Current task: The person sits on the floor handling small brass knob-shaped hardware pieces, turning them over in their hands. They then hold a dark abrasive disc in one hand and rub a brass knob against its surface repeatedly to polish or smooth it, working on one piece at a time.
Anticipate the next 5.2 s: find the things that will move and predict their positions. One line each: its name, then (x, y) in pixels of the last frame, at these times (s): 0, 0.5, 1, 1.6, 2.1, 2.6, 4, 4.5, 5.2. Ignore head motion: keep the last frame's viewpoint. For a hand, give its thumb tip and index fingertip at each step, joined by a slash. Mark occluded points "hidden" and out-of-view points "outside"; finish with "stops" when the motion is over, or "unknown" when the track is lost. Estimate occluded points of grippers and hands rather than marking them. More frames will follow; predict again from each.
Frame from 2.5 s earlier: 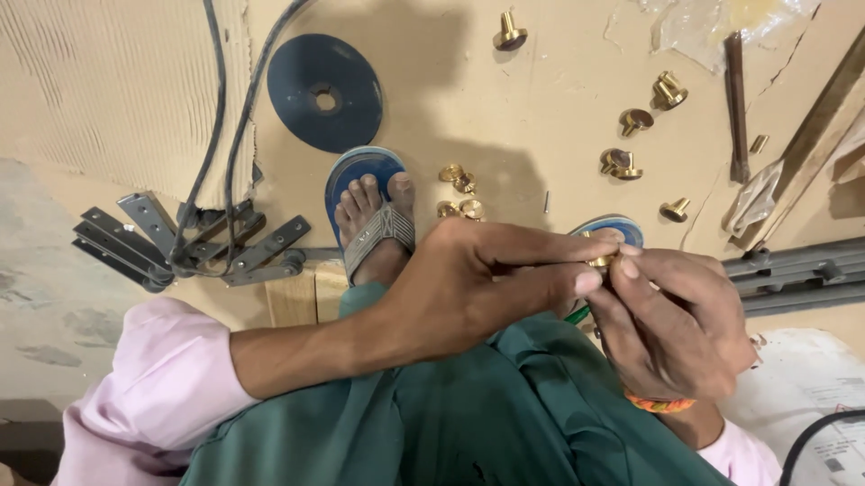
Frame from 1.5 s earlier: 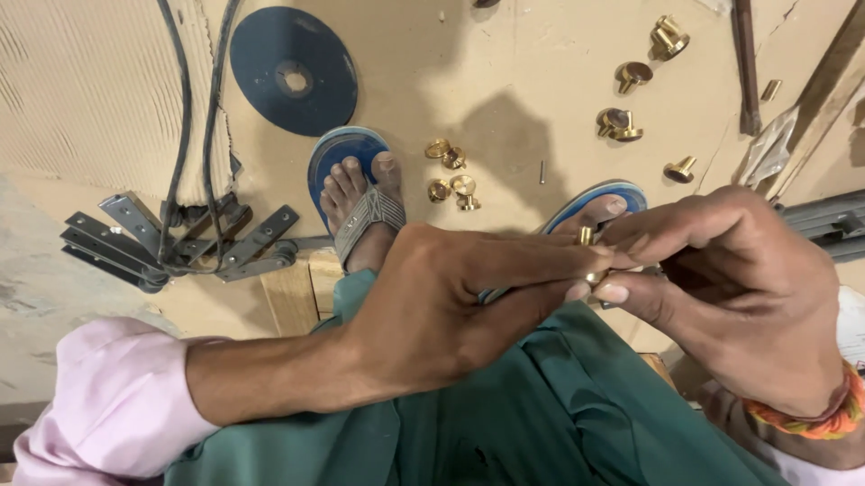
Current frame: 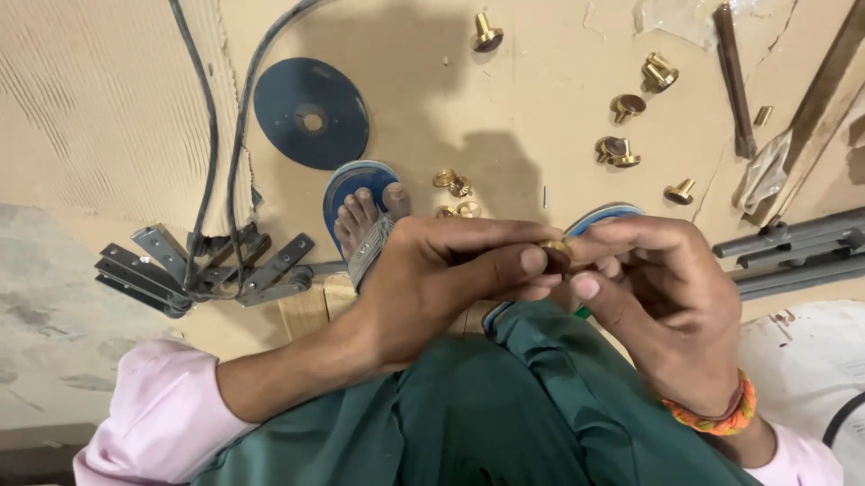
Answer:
brass knob body: (551, 255) (558, 259) (556, 259) (544, 249) (553, 263) (554, 266) (526, 269) (531, 268) (539, 266)
left hand: (521, 258)/(550, 234) (525, 259)/(557, 239) (523, 255)/(559, 242) (511, 257)/(549, 234) (515, 288)/(549, 246) (512, 295)/(555, 248) (513, 295)/(532, 265) (511, 292)/(530, 263) (516, 289)/(525, 270)
right hand: (589, 283)/(605, 232) (597, 285)/(608, 238) (596, 286)/(597, 240) (555, 285)/(576, 242) (562, 289)/(596, 247) (559, 276)/(594, 260) (553, 290)/(559, 256) (559, 286)/(562, 258) (551, 293)/(559, 269)

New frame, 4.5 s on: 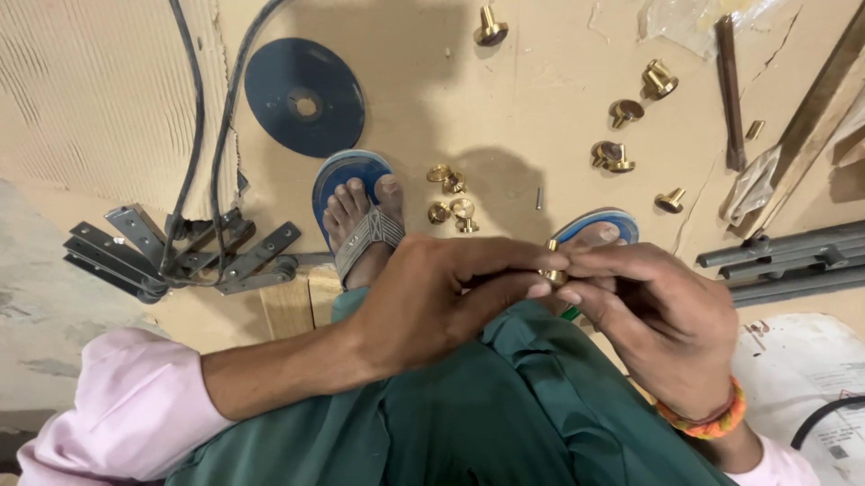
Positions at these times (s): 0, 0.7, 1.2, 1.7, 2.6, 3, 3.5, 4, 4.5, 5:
brass knob body: (553, 267) (566, 270) (564, 264) (562, 259) (550, 236) (530, 240) (516, 234) (471, 230) (454, 231) (455, 227)
round brown knob cap: hidden hidden hidden hidden (561, 246) (554, 244) (547, 240) (514, 236) (505, 236) (504, 233)
left hand: (535, 290)/(553, 261) (541, 287)/(549, 268) (545, 286)/(557, 265) (539, 272)/(552, 257) (526, 217)/(555, 232) (525, 215)/(547, 233) (523, 222)/(532, 227) (492, 234)/(502, 222) (486, 232)/(490, 222) (483, 228)/(485, 222)
right hand: (578, 287)/(585, 258) (571, 293)/(582, 269) (566, 285)/(584, 269) (562, 277)/(586, 266) (584, 285)/(602, 225) (579, 284)/(599, 220) (558, 271)/(574, 220) (524, 252)/(533, 212) (517, 254)/(523, 217) (516, 249)/(524, 216)

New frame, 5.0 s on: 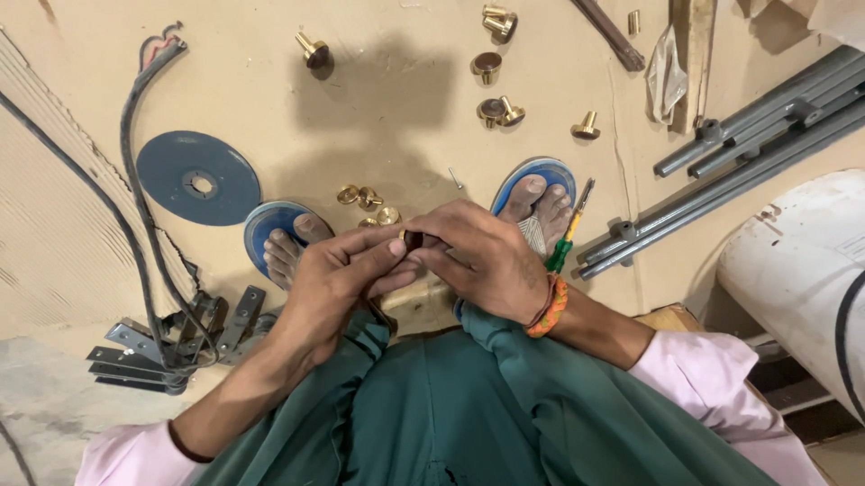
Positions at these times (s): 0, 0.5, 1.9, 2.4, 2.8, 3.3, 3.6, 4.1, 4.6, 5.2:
dark abrasive disc: (199, 180) (199, 180) (257, 187) (324, 227) (327, 257) (332, 284) (332, 282) (343, 282) (350, 290) (333, 304)
brass knob body: (404, 239) hidden (379, 136) stops
round brown knob cap: (414, 240) (470, 215) (483, 192) (460, 187) (491, 190) (480, 202) (457, 208) (429, 223) (439, 239) (483, 216)
left hand: (392, 243)/(408, 231) (394, 167)/(396, 154) (216, 183)/(205, 152) (296, 206)/(322, 158) (322, 258)/(346, 205) (337, 291)/(346, 234) (333, 288)/(343, 239) (336, 288)/(356, 252) (342, 292)/(361, 247) (322, 298)/(345, 237)
right hand: (423, 254)/(413, 222) (464, 226)/(472, 206) (486, 205)/(482, 176) (474, 192)/(460, 161) (505, 205)/(492, 170) (495, 221)/(504, 184) (467, 223)/(473, 196) (440, 234)/(439, 198) (447, 246)/(444, 216) (505, 218)/(486, 195)

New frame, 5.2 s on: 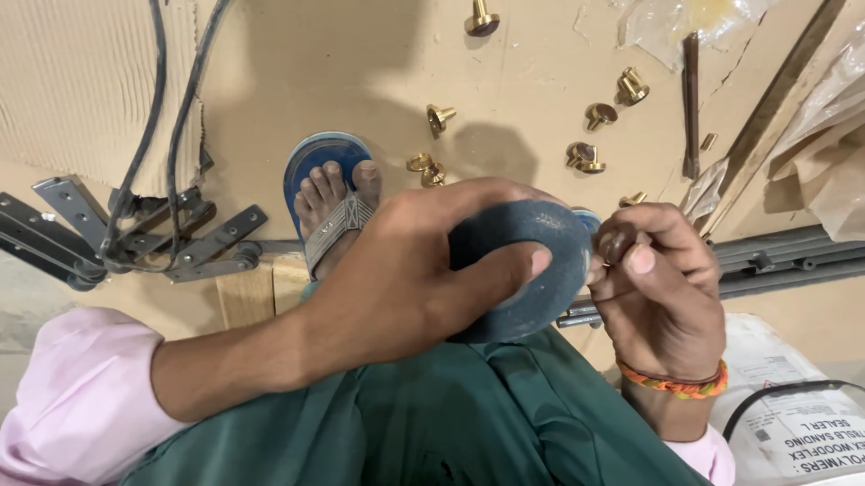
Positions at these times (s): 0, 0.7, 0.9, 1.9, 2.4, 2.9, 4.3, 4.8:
round brown knob cap: (615, 243) (642, 248) (637, 251) (597, 241) (587, 240) (594, 245) (603, 248) (597, 274)
left hand: (532, 261)/(538, 211) (529, 264)/(545, 224) (527, 265)/(542, 222) (529, 256)/(545, 228) (525, 257)/(531, 222) (528, 260)/(536, 226) stops
right hand: (643, 253)/(624, 226) (659, 262)/(644, 220) (658, 260)/(637, 240) (602, 254)/(627, 227) (597, 254)/(620, 223) (603, 260)/(619, 238) (612, 263)/(625, 239) (598, 283)/(611, 257)

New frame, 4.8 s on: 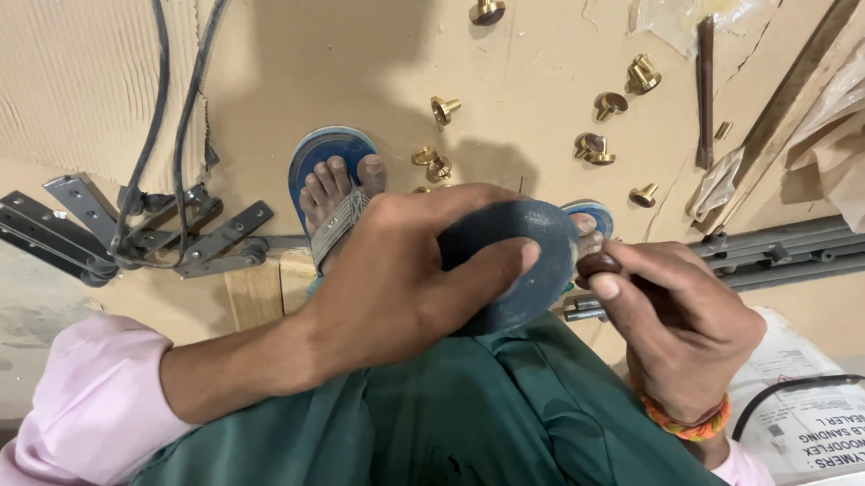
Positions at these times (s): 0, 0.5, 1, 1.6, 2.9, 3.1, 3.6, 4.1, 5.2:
dark abrasive disc: (510, 265) (511, 266) (510, 270) (501, 264) (619, 143) (620, 143) (632, 151) (626, 162) (607, 158)
round brown knob cap: (597, 266) (606, 264) (598, 259) (591, 272) (672, 238) (670, 237) (688, 212) (689, 215) (647, 245)
left hand: (524, 250)/(533, 216) (524, 261)/(532, 227) (526, 262)/(538, 230) (530, 243)/(513, 227) (581, 279)/(585, 262) (626, 286)/(619, 258) (649, 264)/(659, 213) (650, 264)/(651, 217) (631, 254)/(630, 229)
right hand: (598, 275)/(611, 249) (603, 272)/(617, 241) (597, 275)/(614, 239) (613, 281)/(608, 256) (694, 257)/(666, 207) (690, 258)/(689, 215) (708, 236)/(709, 201) (695, 240)/(716, 229) (645, 266)/(669, 251)

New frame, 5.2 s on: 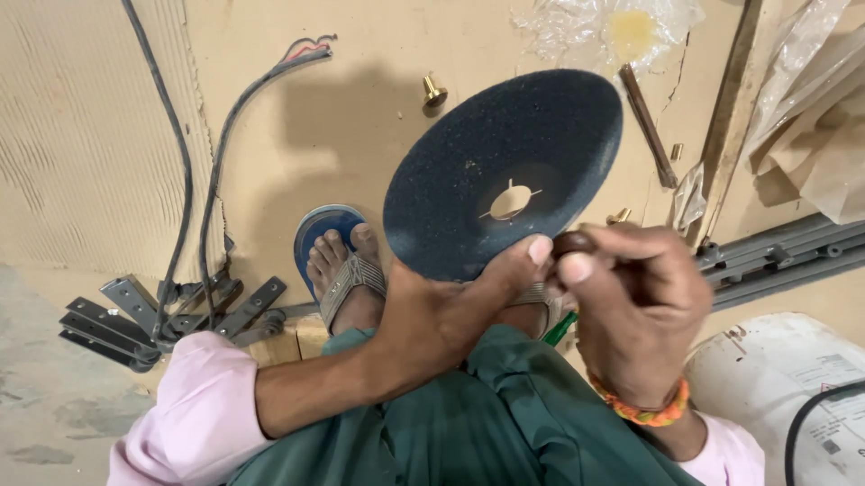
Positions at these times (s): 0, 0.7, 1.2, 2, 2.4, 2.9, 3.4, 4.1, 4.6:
dark abrasive disc: (504, 180) (507, 178) (522, 189) (499, 186) (501, 182) (505, 184) (512, 190) (510, 182) (520, 198)
round brown knob cap: (573, 244) (627, 238) (616, 240) (575, 245) (572, 242) (563, 251) (574, 254) (624, 246) (607, 241)
left hand: (536, 249)/(539, 231) (540, 253)/(540, 230) (542, 268)/(554, 252) (529, 254)/(537, 225) (535, 256)/(542, 226) (532, 255)/(541, 225) (542, 257)/(549, 227) (540, 263)/(539, 247) (540, 274)/(559, 249)
right hand: (576, 262)/(592, 246) (642, 253)/(633, 212) (629, 255)/(621, 234) (580, 262)/(596, 244) (585, 254)/(601, 238) (572, 262)/(585, 244) (573, 271)/(588, 254) (644, 262)/(629, 224) (609, 261)/(627, 242)

